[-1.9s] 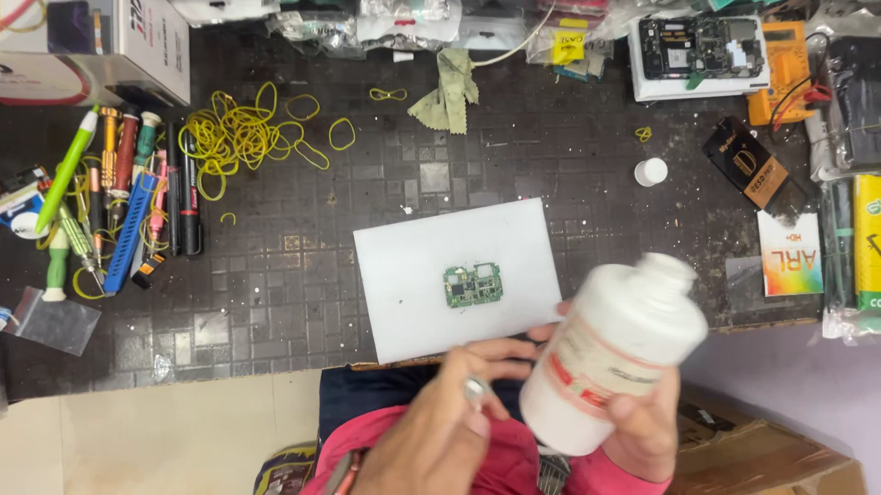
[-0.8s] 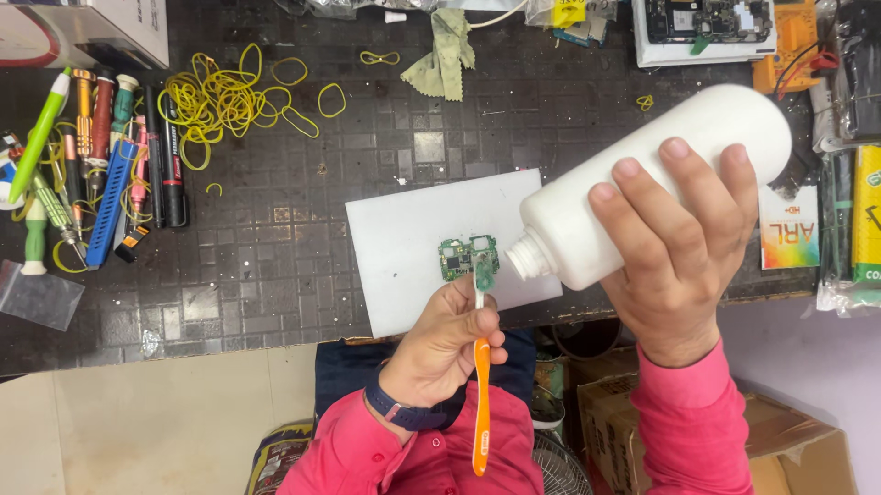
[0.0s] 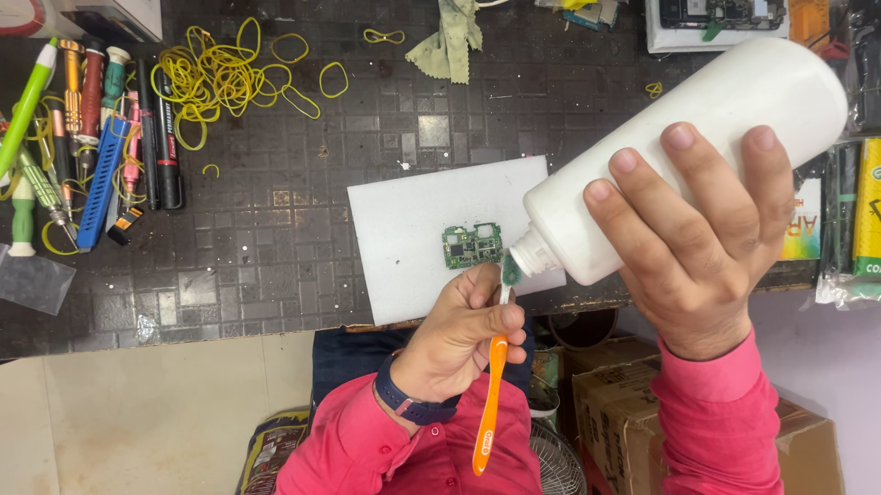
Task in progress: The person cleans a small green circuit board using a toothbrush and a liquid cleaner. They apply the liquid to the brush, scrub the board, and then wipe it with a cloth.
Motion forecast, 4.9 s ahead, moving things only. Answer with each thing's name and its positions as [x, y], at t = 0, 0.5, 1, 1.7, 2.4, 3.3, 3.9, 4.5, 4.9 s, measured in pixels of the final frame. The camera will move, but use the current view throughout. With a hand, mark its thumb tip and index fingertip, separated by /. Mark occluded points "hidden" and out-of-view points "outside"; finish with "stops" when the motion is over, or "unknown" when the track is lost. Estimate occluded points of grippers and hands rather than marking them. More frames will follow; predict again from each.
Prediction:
white PCB cleaner bottle: [684, 159] [686, 164] [677, 167] [664, 166] [648, 165] [623, 59] [604, 70] stops
small white bottle cap: [678, 125] [678, 125] [678, 125] [678, 125] [678, 125] [678, 125] [796, 50] hidden hidden
orange and white toothbrush: [497, 357] [498, 358] [501, 356] [501, 356] [501, 354] [494, 347] [496, 354] [490, 359] [491, 338]
left hand: [515, 307]/[479, 301] [513, 306]/[479, 299] [517, 306]/[479, 300] [519, 307]/[482, 301] [516, 308]/[481, 301] [510, 307]/[468, 300] [513, 318]/[471, 308] [505, 325]/[467, 315] [494, 309]/[457, 308]
right hand: [598, 203]/[590, 189] [604, 209]/[593, 202] [617, 216]/[602, 210] [611, 216]/[595, 208] [613, 221]/[586, 210] [578, 117]/[677, 42] [762, 89]/[778, 59] [688, 34]/[687, 26] [540, 326]/[574, 275]

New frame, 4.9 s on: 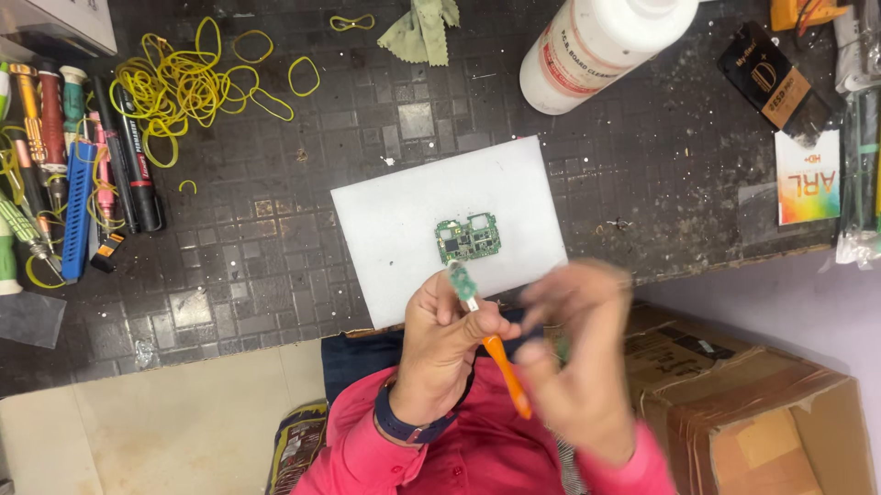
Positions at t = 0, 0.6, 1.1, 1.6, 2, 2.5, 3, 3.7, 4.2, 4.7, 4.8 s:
orange and white toothbrush: [491, 341] [543, 334] [547, 297] [518, 253] [505, 254] [533, 250] [521, 254] [545, 249] [554, 247] [537, 253] [530, 255]
left hand: [491, 311]/[454, 312] [495, 293]/[459, 232] [444, 267]/[450, 219] [441, 236]/[441, 223] stops
right hand: [539, 330]/[571, 271] [549, 368]/[529, 351] [556, 320]/[552, 283] [574, 259]/[531, 239] [566, 251]/[523, 237] [583, 249]/[540, 233] [575, 253]/[532, 236] [598, 251]/[554, 234] [603, 247]/[565, 232] [591, 254]/[550, 237] [591, 257]/[552, 239]

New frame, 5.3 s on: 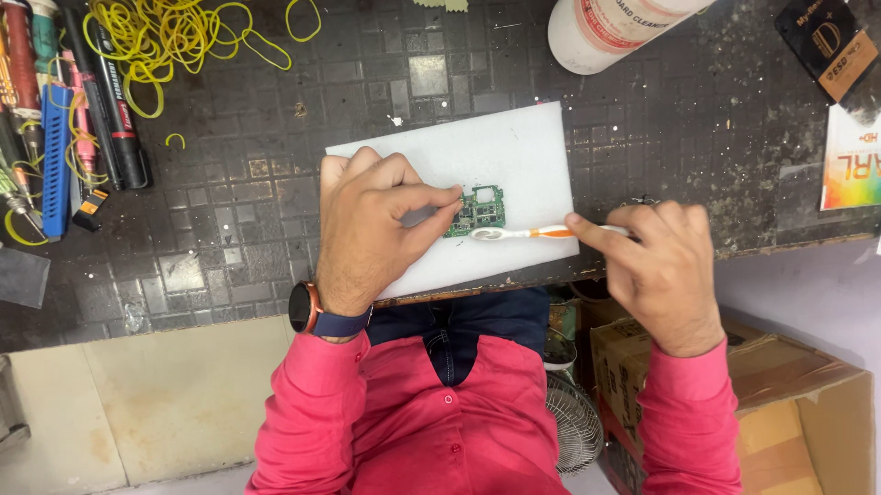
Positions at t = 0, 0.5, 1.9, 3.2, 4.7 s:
orange and white toothbrush: [552, 231] [533, 233] [523, 232] [581, 228] [559, 226]
right hand: [611, 235]/[566, 215] [594, 238]/[545, 216] [585, 232]/[535, 212] [637, 239]/[601, 218] [603, 233]/[570, 211]

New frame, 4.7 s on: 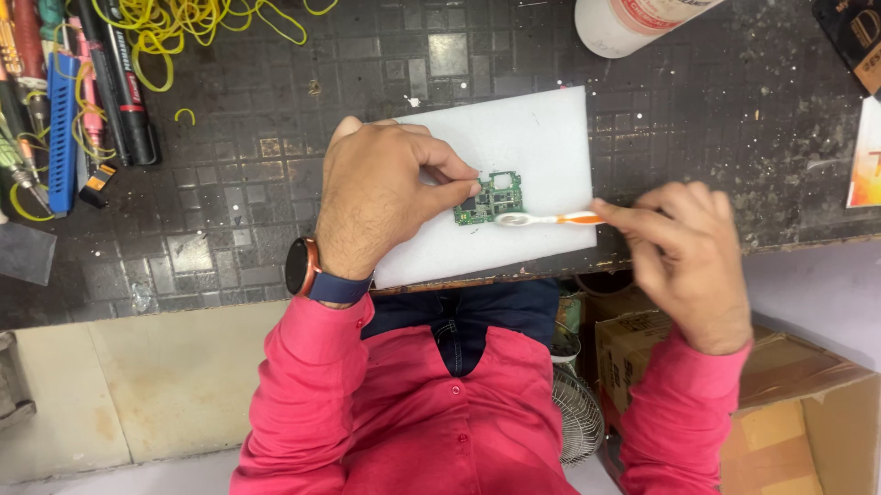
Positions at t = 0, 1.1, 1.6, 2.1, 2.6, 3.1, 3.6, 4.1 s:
orange and white toothbrush: [580, 217] [581, 224] [580, 233] [583, 217] [556, 192] [531, 195] [579, 207] [607, 221]
small green circuit board: [489, 198] [488, 197] [487, 197] [486, 195] [487, 197] [488, 198] [489, 195] [496, 217]
left hand: [473, 186]/[460, 182] [472, 185]/[460, 181] [473, 187]/[466, 178] [479, 216]/[469, 180] [478, 216]/[466, 180] [480, 217]/[467, 181] [477, 218]/[470, 173] [473, 226]/[471, 214]
right hand: [625, 226]/[592, 202] [627, 236]/[594, 206] [626, 248]/[597, 218] [625, 234]/[605, 207] [602, 210]/[567, 177] [597, 215]/[557, 184] [626, 232]/[601, 195] [627, 241]/[619, 209]

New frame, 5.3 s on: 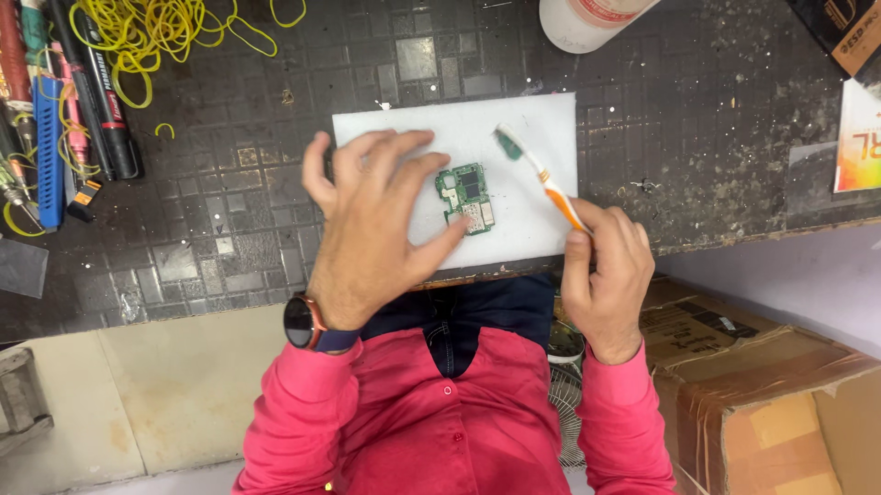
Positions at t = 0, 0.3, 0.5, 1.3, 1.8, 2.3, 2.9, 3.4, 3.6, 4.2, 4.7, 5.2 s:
white PCB cleaner bottle: [589, 15] [589, 15] [589, 15] [589, 15] [589, 15] [589, 15] [589, 15] [589, 15] [589, 15] outside [665, 24] [538, 351]
small white bottle cap: hidden hidden hidden hidden hidden hidden hidden hidden hidden hidden [813, 19] [866, 335]
orange and white toothbrush: [559, 198] [559, 191] [559, 192] [558, 223] [558, 268] [563, 252] [601, 259] [745, 110] [813, 97] stops
left hand: [452, 218]/[439, 160] [468, 245]/[458, 173] [458, 245]/[461, 162] [442, 229]/[460, 175] [444, 230]/[462, 177] [470, 233]/[471, 188] [471, 231]/[470, 185] [465, 229]/[462, 183] [462, 229]/[461, 179] [455, 227]/[455, 182] [469, 246]/[415, 129] [529, 358]/[473, 244]
right hand: [575, 224]/[571, 204] [576, 220]/[574, 200] [577, 220]/[577, 200] [580, 246]/[575, 217] [581, 291]/[581, 261] [581, 286]/[586, 250] [622, 280]/[632, 257] [715, 193]/[759, 157] [665, 159]/[743, 121] outside [716, 103]/[784, 25] [786, 319]/[811, 267]

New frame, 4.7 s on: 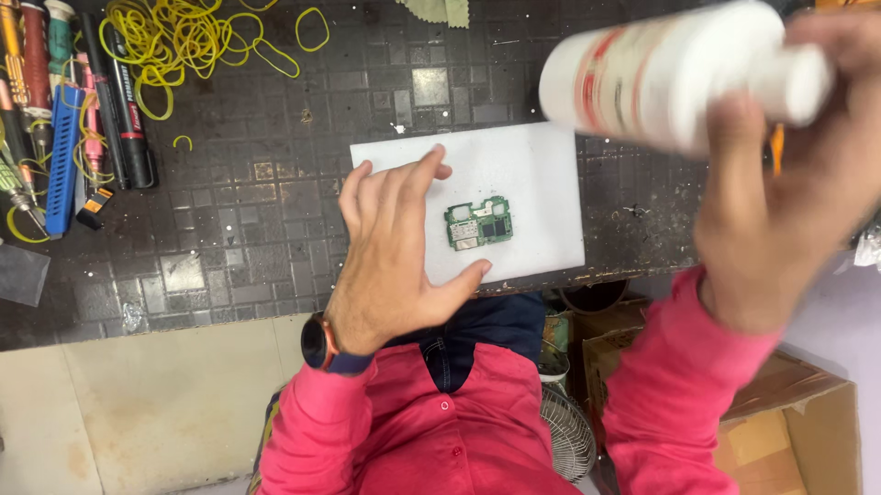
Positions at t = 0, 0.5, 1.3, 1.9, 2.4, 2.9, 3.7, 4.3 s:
white PCB cleaner bottle: [674, 78] [556, 372] [580, 337] [647, 393] [654, 375] [725, 277] [712, 183] [705, 196]
small white bottle cap: [801, 83] [857, 356] [680, 115] [680, 115] [680, 115] [680, 115] hidden hidden
pale green cloth: [436, 11] [436, 11] [436, 11] [436, 11] [420, 12] [482, 213] [500, 226] [501, 234]
left hand: [485, 268]/[442, 158] [545, 376]/[499, 267] [540, 362]/[513, 252] [448, 41]/[414, 11] outside/[418, 4] [423, 177]/[446, 173] [463, 211]/[516, 191] [465, 213]/[520, 194]
right hand: [716, 147]/[775, 85] [784, 341]/[805, 295] [542, 369]/[586, 261] [584, 420]/[645, 313] [579, 393]/[658, 300] [631, 271]/[781, 228] [688, 200]/[649, 188] [688, 173]/[647, 176]

